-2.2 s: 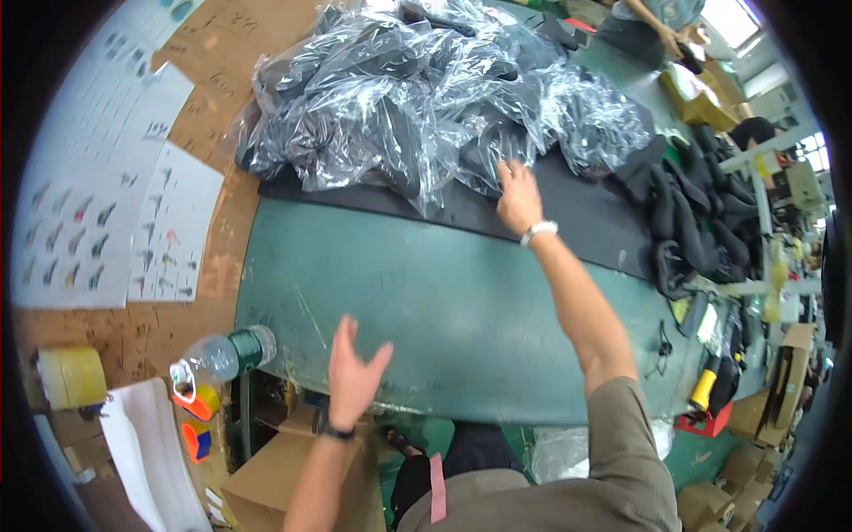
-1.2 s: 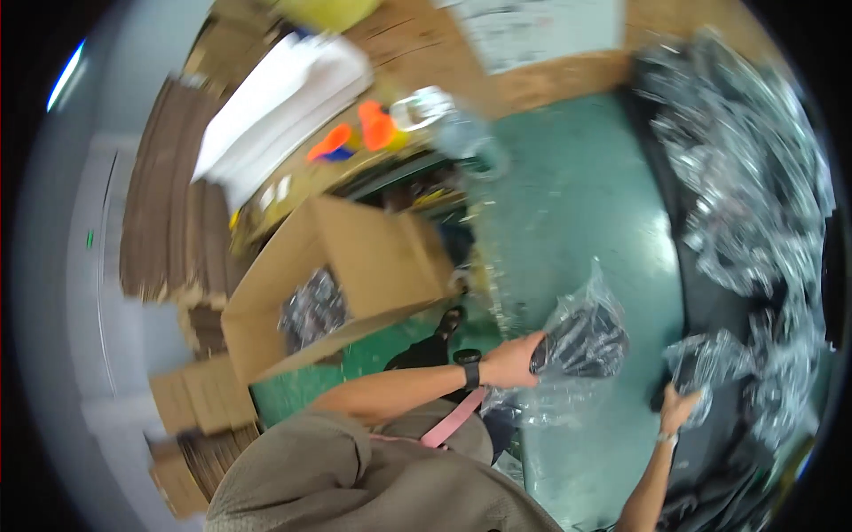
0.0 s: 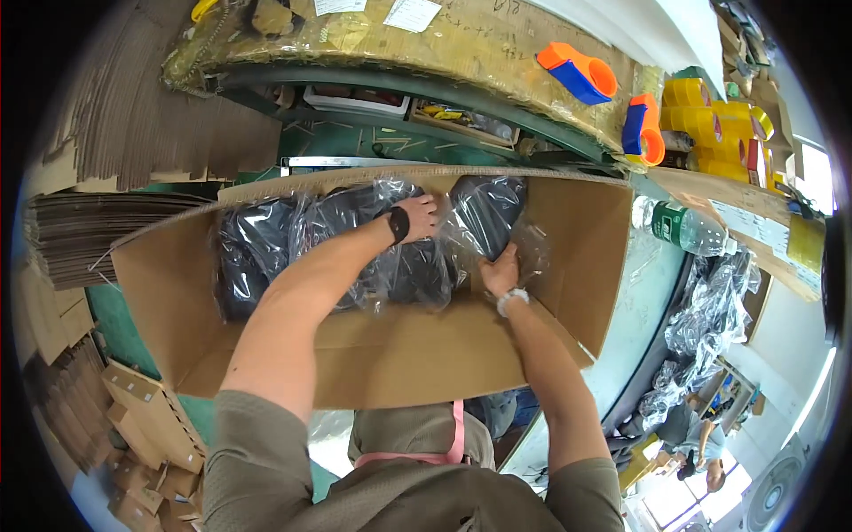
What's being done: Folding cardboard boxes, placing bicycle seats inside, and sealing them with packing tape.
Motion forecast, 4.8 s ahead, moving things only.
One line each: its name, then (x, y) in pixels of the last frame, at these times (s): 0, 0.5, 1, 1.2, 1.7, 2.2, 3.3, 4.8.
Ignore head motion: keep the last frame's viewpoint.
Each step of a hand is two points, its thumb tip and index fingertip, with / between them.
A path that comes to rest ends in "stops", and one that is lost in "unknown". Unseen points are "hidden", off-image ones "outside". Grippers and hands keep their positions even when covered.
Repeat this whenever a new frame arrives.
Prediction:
black bicycle seat in plastic bag: (413, 259) (408, 231) (408, 231) (408, 231) (408, 231) (408, 231) (408, 231) hidden
black bicycle seat in plastic bag: (489, 217) (451, 221) hidden hidden hidden hidden (440, 212) hidden
black bicycle seat in plastic bag: hidden hidden (696, 387) (689, 380) (677, 377) (634, 362) (505, 231) hidden
long cardboard box: (379, 286) (379, 286) (379, 286) (379, 286) (379, 286) (379, 286) (396, 249) (642, 356)
left hand: (423, 230)/(427, 228) (462, 249)/(473, 232) (420, 210)/(415, 194) (488, 187)/(456, 168) (642, 356)/(645, 350) (605, 374)/(607, 346) (489, 215)/(454, 201) (504, 212)/(486, 193)
right hand: (479, 258)/(510, 241) (451, 263)/(456, 254) (668, 358)/(676, 361) (680, 369)/(690, 380) (635, 386)/(648, 383) (621, 347)/(614, 346) (571, 328)/(576, 312) (602, 385)/(598, 385)

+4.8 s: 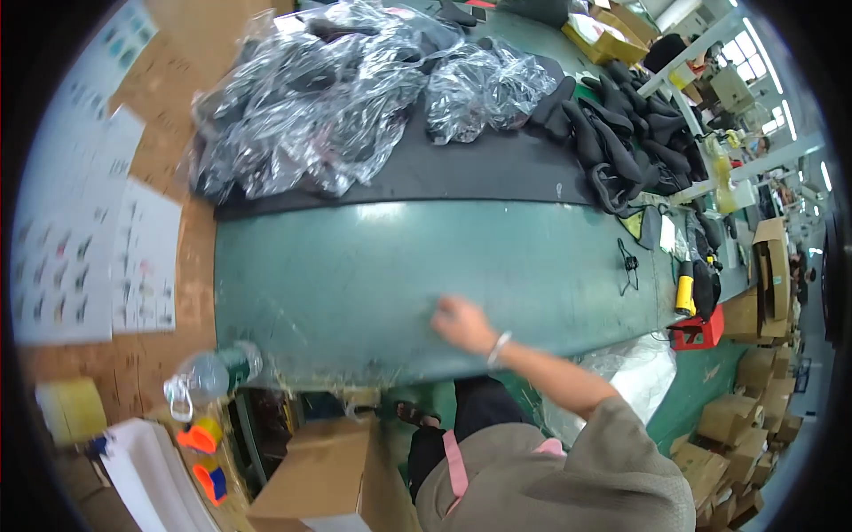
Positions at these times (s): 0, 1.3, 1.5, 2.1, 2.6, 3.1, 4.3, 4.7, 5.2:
black bicycle seat in plastic bag: hidden (363, 320) (370, 338) (386, 335) outside outside outside outside outside
black bicycle seat in plastic bag: hidden (461, 271) (470, 297) (459, 291) (408, 367) outside outside outside hidden
left hand: (302, 528)/outside (360, 352)/(360, 345) (334, 396)/(320, 397) (411, 282)/(387, 280) outside outside outside outside outside
right hand: (436, 319)/(443, 310) (483, 252)/(476, 250) (514, 282)/(513, 282) (432, 288)/(442, 260) (371, 372)/(366, 326) outside outside outside (368, 453)/(362, 440)

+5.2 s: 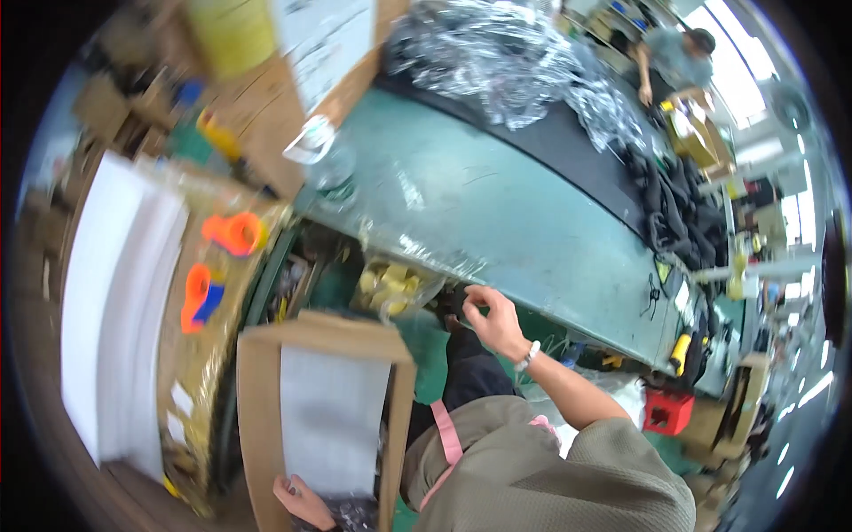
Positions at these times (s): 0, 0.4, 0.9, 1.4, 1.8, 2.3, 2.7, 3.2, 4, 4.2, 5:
black bicycle seat in plastic bag: hidden (455, 73) (464, 100) (469, 239) (498, 244) (313, 495) (319, 485) stops
black bicycle seat in plastic bag: hidden (508, 97) (511, 104) (555, 224) (552, 249) (525, 293) (302, 531) (321, 476) hidden hidden hidden
black bicycle seat in plastic bag: hidden hidden hidden hidden hidden hidden hidden hidden (554, 115) (554, 115) (540, 94)
left hand: (297, 476)/(279, 476) (461, 177)/(430, 164) (468, 122)/(446, 117) (480, 275)/(445, 271) (506, 282)/(469, 272) (328, 487)/(326, 496) (336, 476)/(334, 481) (309, 457)/(305, 444) (290, 445)/(285, 443) (399, 269)/(380, 255) (554, 102)/(543, 81)
right hand: (466, 309)/(467, 294) (513, 131)/(525, 135) (507, 99)/(518, 109) (553, 242)/(551, 239) (559, 229)/(557, 233) (539, 243)/(543, 224) (310, 509)/(290, 484) (289, 506)/(271, 479) (532, 276)/(533, 268) (574, 197)/(582, 198) (573, 168)/(586, 166)

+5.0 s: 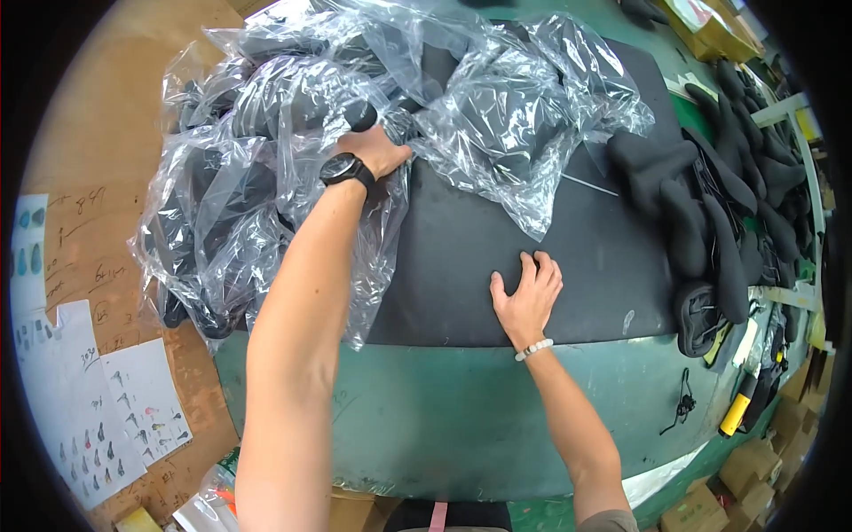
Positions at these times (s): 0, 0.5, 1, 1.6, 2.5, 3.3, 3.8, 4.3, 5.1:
black bicycle seat in plastic bag: (366, 173) (376, 371) (367, 396) (393, 481) (375, 518) (389, 501) stops
black bicycle seat in plastic bag: (495, 133) (504, 127) (462, 326) (431, 440) outside (355, 531) outside stops
left hand: (411, 150)/(374, 115) (395, 363)/(373, 336) (395, 389)/(375, 364) (357, 527)/(336, 510) outside outside outside outside (423, 499)/(417, 491)
right hand: (501, 275)/(527, 255) (512, 117)/(537, 135) (479, 346)/(491, 321) (442, 393)/(451, 371) outside outside/(353, 523) outside (491, 212)/(530, 193) (536, 77)/(534, 85)

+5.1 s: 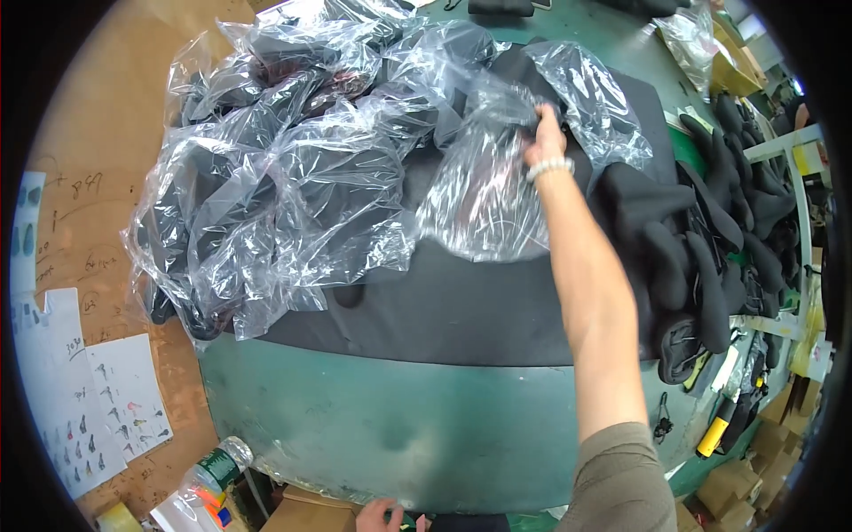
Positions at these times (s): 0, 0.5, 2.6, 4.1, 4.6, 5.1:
black bicycle seat in plastic bag: (490, 166) (429, 426) (306, 521) outside outside hidden
long cardboard box: (313, 513) (313, 513) (313, 513) outside outside outside
left hand: (401, 510)/(395, 503) (454, 467)/(416, 424) (357, 529)/(350, 520) outside outside outside
right hand: (536, 105)/(533, 112) (485, 467)/(499, 400) outside outside outside outside

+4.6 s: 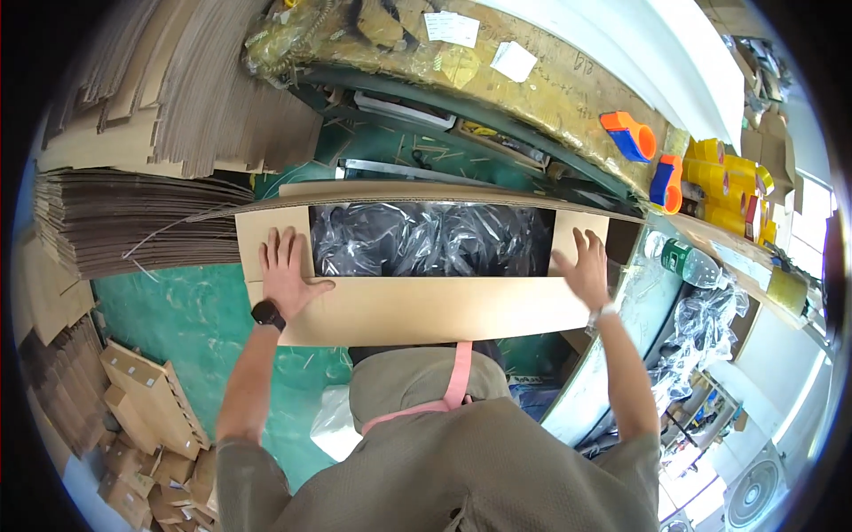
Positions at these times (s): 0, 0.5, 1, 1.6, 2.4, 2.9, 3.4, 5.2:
orange and blue tape dispenser: (628, 136) (628, 136) (628, 136) (541, 156) (467, 247) (440, 350) (380, 342) (633, 278)
left hand: (326, 289)/(298, 241) (403, 233)/(412, 205) (406, 289)/(399, 247) (425, 280)/(421, 249) (423, 276)/(424, 247) (421, 275)/(419, 246) (323, 329)/(345, 324) (553, 263)/(547, 241)
right hand: (548, 267)/(567, 238) (488, 340)/(482, 304) (608, 194)/(627, 177) (562, 182)/(550, 144) (450, 273)/(478, 247) (435, 354)/(449, 338) (393, 376)/(362, 357) (630, 294)/(624, 273)

